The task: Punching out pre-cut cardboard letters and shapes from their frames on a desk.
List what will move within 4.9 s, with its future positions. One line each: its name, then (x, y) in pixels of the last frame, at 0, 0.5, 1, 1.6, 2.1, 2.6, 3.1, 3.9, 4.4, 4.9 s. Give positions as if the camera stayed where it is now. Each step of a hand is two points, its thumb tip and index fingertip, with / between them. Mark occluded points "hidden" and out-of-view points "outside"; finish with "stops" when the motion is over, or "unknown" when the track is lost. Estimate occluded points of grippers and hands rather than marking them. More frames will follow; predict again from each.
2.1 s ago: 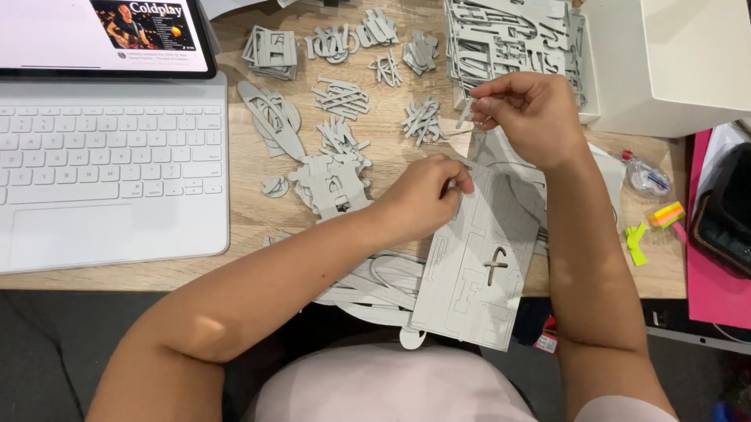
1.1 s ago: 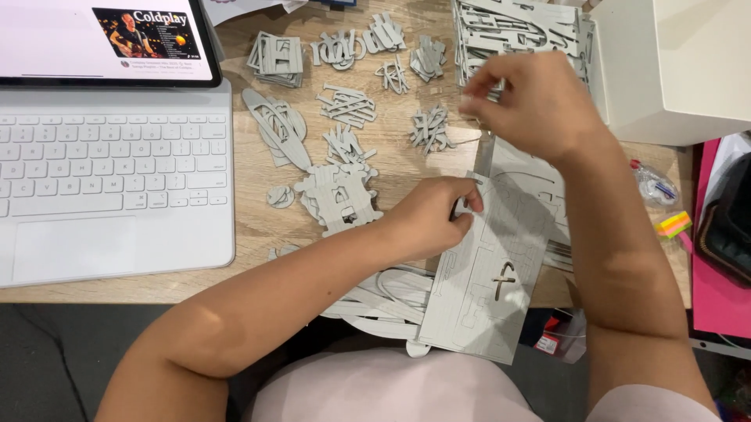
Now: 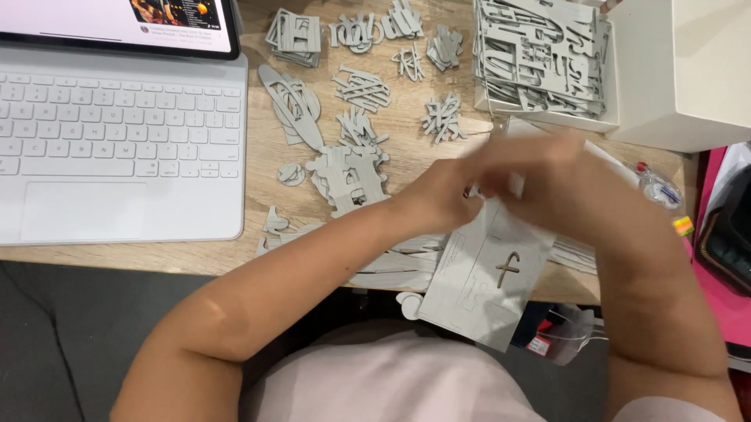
grey cardboard sheet with F cutouts: (493, 258) (490, 258) (493, 256) (496, 238) (501, 234) (494, 254) (493, 258) (497, 257) (508, 251) (503, 231)
large cardboard letter f: (472, 252) (471, 252) (475, 249) (476, 231) (478, 228) (470, 251) (469, 251) (478, 238) (474, 233) (533, 253)
small cardboard capital F: (466, 149) (442, 123) (396, 100) hidden hidden hidden hidden hidden hidden hidden
left hand: (471, 195)/(492, 190) (480, 202)/(487, 194) (474, 203)/(487, 195) (470, 185)/(486, 165) (472, 182)/(482, 165) (503, 189)/(510, 181) (495, 194)/(494, 176) (485, 175)/(499, 169) (489, 162)/(506, 155) (475, 146)/(486, 140)
right hand: (502, 179)/(463, 189) (441, 131)/(434, 117) (403, 91)/(410, 111) (527, 153)/(507, 150) (527, 201)/(529, 161) (500, 199)/(511, 168) (504, 206)/(506, 181) (532, 195)/(522, 194) (469, 253)/(504, 232) (516, 260)/(522, 251)

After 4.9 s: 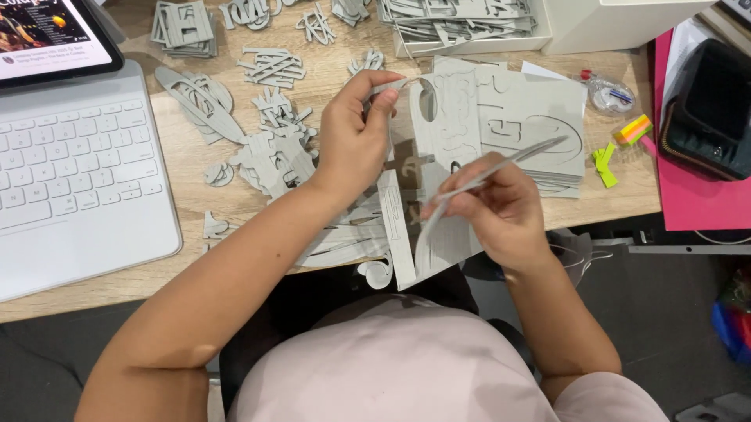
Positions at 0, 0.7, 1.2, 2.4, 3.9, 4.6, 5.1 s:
grey cardboard sheet with F cutouts: (444, 173) (481, 112) (494, 113) (494, 125) (519, 139) (524, 135) (538, 146)
large cardboard letter f: (467, 188) (509, 103) (500, 95) (598, 301) (607, 150) (557, 121) (530, 125)
left hand: (390, 92)/(402, 83) (460, 198)/(446, 191) (456, 182)/(444, 197) (466, 202)/(479, 156) (490, 228)/(492, 158) (483, 213)/(489, 158) (483, 217)/(495, 162)
right hand: (452, 200)/(456, 189) (492, 113)/(515, 108) (458, 204)/(463, 156) (496, 225)/(495, 215) (492, 192)/(492, 204) (494, 204)/(489, 211) (494, 206)/(492, 214)

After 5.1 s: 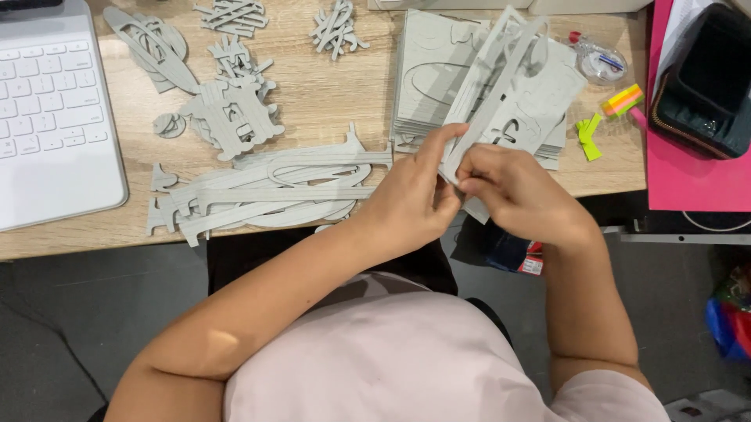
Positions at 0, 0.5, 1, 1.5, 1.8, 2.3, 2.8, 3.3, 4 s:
grey cardboard sheet with F cutouts: (510, 115) (515, 107) (513, 106) (495, 113) (500, 104) (505, 105) (504, 141) (497, 137) (480, 132)
large cardboard letter f: (499, 88) (523, 93) (557, 83) (523, 61) (255, 216) (259, 197) (269, 207) stops
left hand: (448, 190)/(463, 130) (452, 182)/(477, 122) (440, 178)/(470, 126) (451, 182)/(461, 153) (455, 176)/(450, 177) (460, 181)/(453, 174) (450, 158)/(442, 119) (464, 197)/(471, 175) (438, 151)/(449, 168)
right hand: (464, 180)/(462, 189) (471, 162)/(489, 145) (474, 163)/(487, 130) (493, 148)/(475, 144) (347, 170)/(333, 172) (340, 227)/(305, 147) (480, 90)/(461, 81) (471, 165)/(486, 121) (467, 162)/(449, 167)

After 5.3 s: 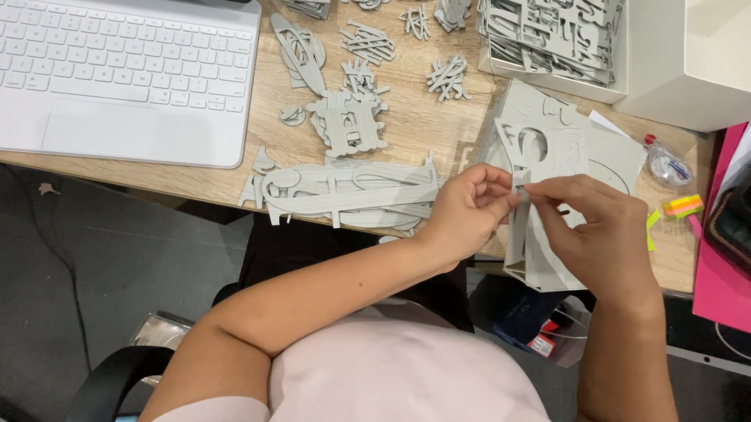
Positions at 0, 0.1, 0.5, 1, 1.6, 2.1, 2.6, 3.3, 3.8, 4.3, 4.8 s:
grey cardboard sheet with F cutouts: (542, 209) (541, 207) (540, 202) (533, 208) (525, 194) (526, 200) (526, 191) (524, 187) (524, 180) (522, 171) (519, 170)
left hand: (518, 198)/(514, 188) (517, 196)/(514, 187) (514, 188)/(508, 181) (518, 192)/(504, 179) (524, 159)/(525, 140) (515, 153)/(521, 134) (493, 150)/(517, 129) (509, 148)/(527, 116) (498, 155)/(505, 118) (496, 138)/(499, 116) (502, 148)/(505, 117)
right hand: (543, 195)/(533, 192) (533, 196)/(531, 189) (530, 185)/(530, 186) (534, 203)/(522, 190) (569, 177)/(550, 170) (541, 161)/(538, 150) (535, 140)/(528, 134) (533, 138)/(534, 142) (521, 143)/(517, 139) (521, 143)/(512, 138) (498, 164)/(506, 154)

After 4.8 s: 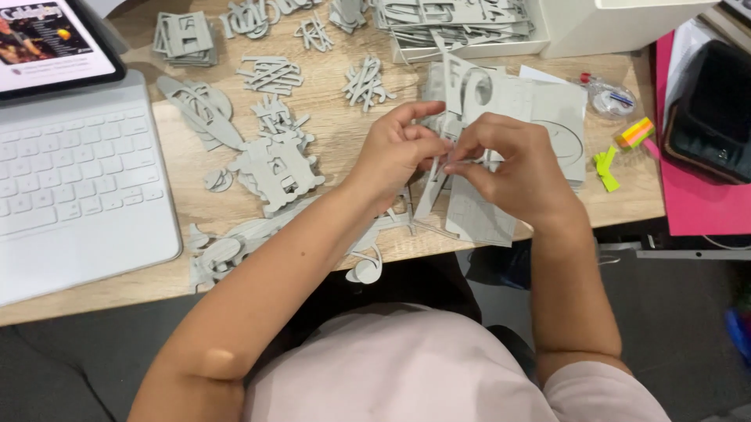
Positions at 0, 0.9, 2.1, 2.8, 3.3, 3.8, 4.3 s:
narrow cardboard letter F: (444, 170) (476, 122) (318, 20) (317, 21) (310, 32) stops
left hand: (448, 145)/(442, 109) (443, 136)/(455, 122) (456, 177)/(461, 148) (449, 170)/(436, 122) (448, 171)/(431, 120) (436, 183)/(433, 125) (433, 175)/(435, 128)
right hand: (448, 166)/(452, 157) (490, 108)/(482, 117) outside/(313, 5) outside/(307, 2) (296, 6)/(297, 16) outside (509, 88)/(511, 60)

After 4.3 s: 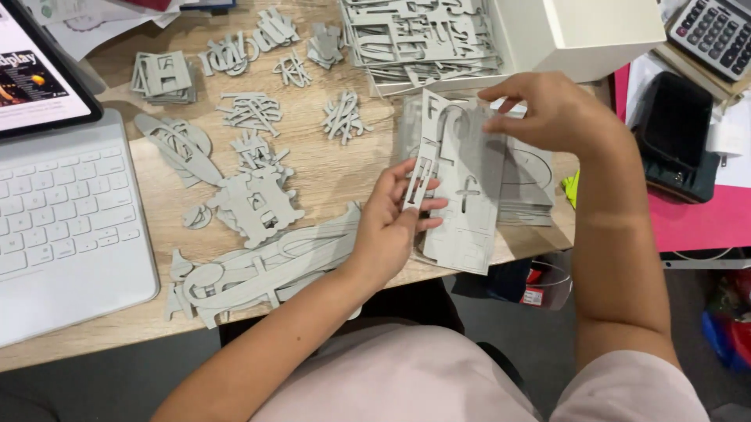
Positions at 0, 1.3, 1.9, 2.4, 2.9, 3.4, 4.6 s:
grey cardboard sheet with F cutouts: (458, 185) (465, 163) (438, 185) (430, 179) (420, 181) stops
left hand: (414, 207)/(414, 162) (419, 118)/(389, 44) (400, 130)/(406, 125) (391, 119)/(385, 118) (375, 108)/(380, 116) (377, 111)/(373, 119) (380, 122)/(382, 118)
right hand: (483, 125)/(483, 97) (476, 51)/(464, 57) (421, 106)/(417, 86) (404, 112)/(418, 92) (388, 113)/(387, 110) (390, 113)/(383, 103) (387, 118)/(386, 119)

